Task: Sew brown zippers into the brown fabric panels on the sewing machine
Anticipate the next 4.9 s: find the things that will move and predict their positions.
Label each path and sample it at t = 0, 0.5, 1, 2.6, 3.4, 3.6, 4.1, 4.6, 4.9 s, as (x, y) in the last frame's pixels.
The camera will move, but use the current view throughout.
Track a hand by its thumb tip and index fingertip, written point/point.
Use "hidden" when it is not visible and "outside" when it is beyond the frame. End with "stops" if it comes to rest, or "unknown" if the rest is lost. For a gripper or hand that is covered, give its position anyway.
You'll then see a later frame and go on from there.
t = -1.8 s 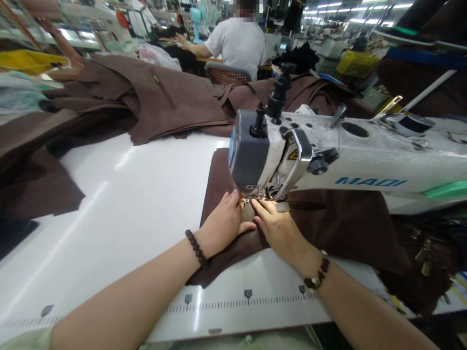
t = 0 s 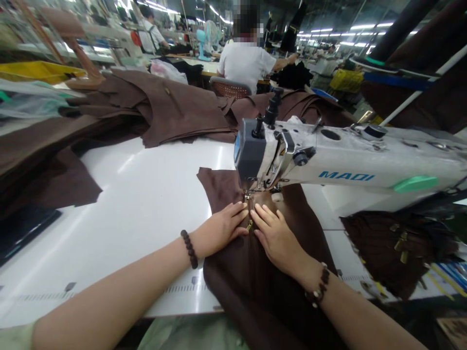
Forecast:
brown fabric panel with zipper: (257, 258) (256, 255) (256, 256) (275, 249) (259, 288) (257, 286) (253, 283) (256, 278) (258, 274)
left hand: (247, 230)/(249, 212) (251, 236)/(251, 213) (242, 219)/(245, 225) (257, 317)/(254, 306) unknown
right hand: (258, 230)/(249, 213) (260, 229)/(249, 212) (257, 231)/(244, 224) (306, 319)/(283, 292) outside/(254, 315) outside/(247, 324) (259, 261)/(255, 237) (257, 243)/(251, 222) (261, 243)/(255, 222)

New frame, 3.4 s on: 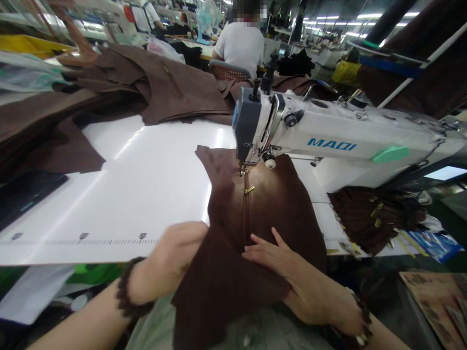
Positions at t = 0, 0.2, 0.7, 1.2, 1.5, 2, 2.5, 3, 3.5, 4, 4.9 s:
brown fabric panel with zipper: (250, 238) (249, 237) (245, 239) (248, 236) (250, 234) (251, 230) (250, 219) (249, 214) (250, 210) (249, 206) (246, 185)
right hand: (270, 286)/(244, 257) (264, 308)/(239, 263) (251, 223)/(249, 205) (250, 209)/(245, 192) (253, 209)/(249, 192) (252, 205)/(248, 189) (247, 188)/(246, 175) (251, 195)/(249, 179) (256, 216)/(248, 200) (255, 213)/(247, 198) (254, 190)/(246, 177)

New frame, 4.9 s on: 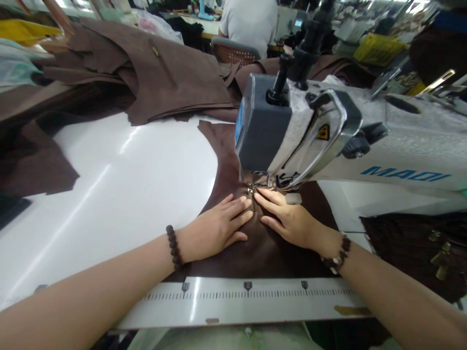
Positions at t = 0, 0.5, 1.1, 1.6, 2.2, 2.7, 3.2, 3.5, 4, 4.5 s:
brown fabric panel with zipper: (255, 209) (256, 201) (255, 194) (253, 188) (252, 187) (250, 188) (268, 198) (282, 222) stops
left hand: (247, 235)/(254, 215) (253, 240)/(257, 213) (252, 229)/(256, 206) (251, 216)/(256, 198) (250, 215)/(255, 201) (248, 214)/(255, 204) (237, 205)/(246, 198) (251, 219)/(246, 200) (254, 225)/(248, 198) (253, 224)/(251, 198)
right hand: (265, 216)/(255, 196) (260, 211)/(255, 193) (259, 203)/(254, 194) (258, 194)/(255, 195) (259, 195)/(255, 196) (258, 197)/(258, 199) (277, 217)/(282, 201) (274, 226)/(267, 210) (260, 210)/(254, 193) (259, 210)/(253, 192)

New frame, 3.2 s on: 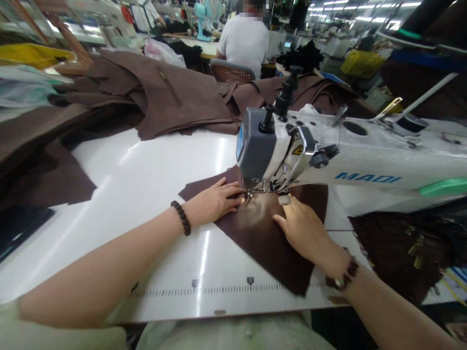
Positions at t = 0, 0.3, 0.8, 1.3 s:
brown fabric panel with zipper: (266, 202) (278, 223) stops
left hand: (239, 209)/(246, 203) (251, 221)/(247, 205) (254, 228)/(248, 203) (254, 226)/(251, 203)
right hand: (275, 219)/(279, 205) (271, 226)/(265, 213) (259, 213)/(253, 198) (259, 213)/(253, 198)

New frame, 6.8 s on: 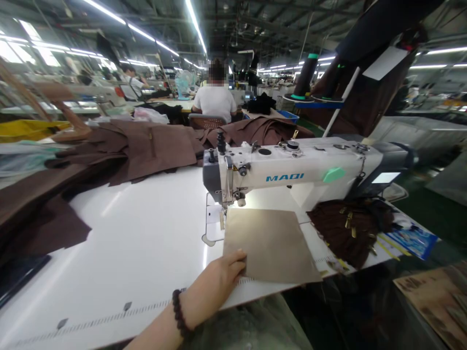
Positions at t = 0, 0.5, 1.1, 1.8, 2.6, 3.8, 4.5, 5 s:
beige pocket fabric piece: (269, 245) (263, 236) (262, 236) (263, 259) (256, 247) (252, 245) stops
left hand: (241, 270)/(250, 270) (239, 259)/(240, 271) (227, 256)/(224, 263) (220, 243)/(228, 233) (220, 227)/(225, 223) (231, 281)/(239, 271) (229, 287)/(237, 268) unknown

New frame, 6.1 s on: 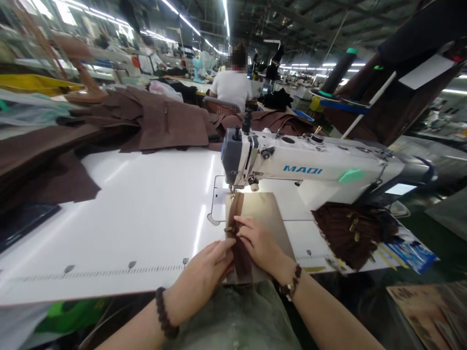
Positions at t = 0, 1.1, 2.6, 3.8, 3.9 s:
beige pocket fabric piece: (259, 233) (257, 238) (264, 255) (262, 238) (262, 239)
brown zipper with brass pull: (238, 238) (239, 244) (239, 260) (241, 239) (241, 240)
left hand: (231, 261)/(235, 262) (231, 272)/(236, 274) (229, 228)/(234, 221) (231, 223)/(234, 214) (232, 244)/(236, 232)
right hand: (240, 236)/(236, 241) (240, 226)/(236, 211) (241, 240)/(232, 222) (241, 222)/(234, 207) (241, 223)/(235, 208)

